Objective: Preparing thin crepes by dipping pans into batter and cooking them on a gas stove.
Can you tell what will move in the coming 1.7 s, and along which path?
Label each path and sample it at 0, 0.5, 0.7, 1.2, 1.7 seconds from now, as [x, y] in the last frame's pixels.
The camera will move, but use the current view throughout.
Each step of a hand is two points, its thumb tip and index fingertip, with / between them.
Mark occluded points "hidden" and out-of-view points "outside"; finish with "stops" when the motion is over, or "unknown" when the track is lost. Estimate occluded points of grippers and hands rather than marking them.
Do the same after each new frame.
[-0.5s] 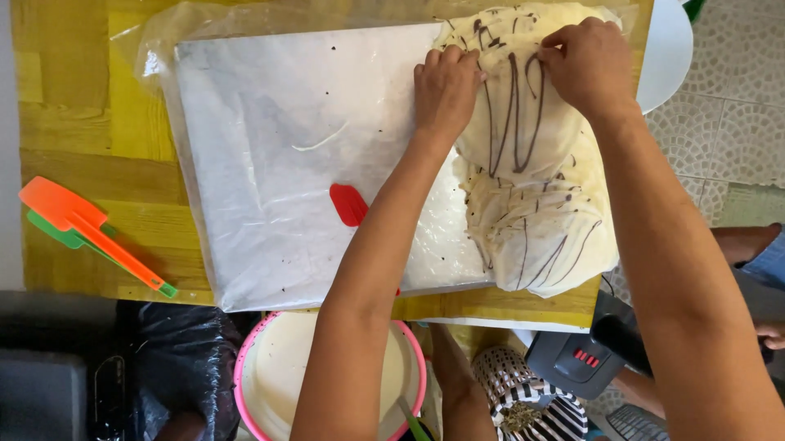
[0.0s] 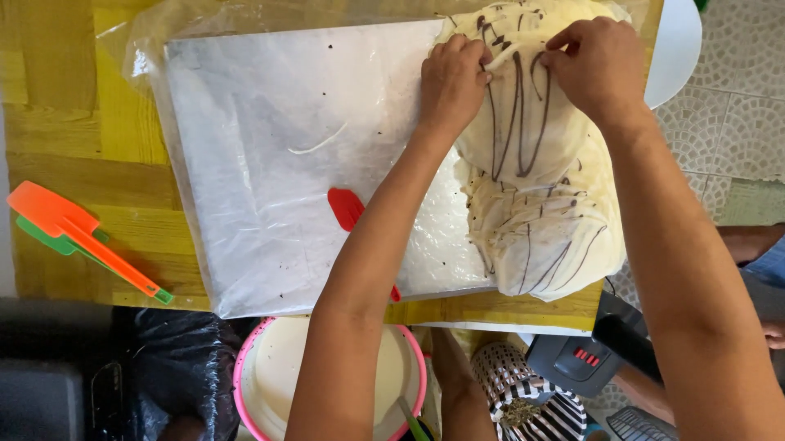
thin crepe with chocolate drizzle: [520, 118] [572, 145] [562, 162] [532, 125] [532, 125]
left hand: [491, 74]/[487, 63] [524, 165]/[525, 164] [518, 139]/[517, 113] [565, 223]/[560, 182] outside/[379, 424]
right hand: [545, 50]/[552, 39] [603, 141]/[605, 127] [636, 140]/[625, 135] [597, 132]/[604, 120] [498, 293]/[496, 280]

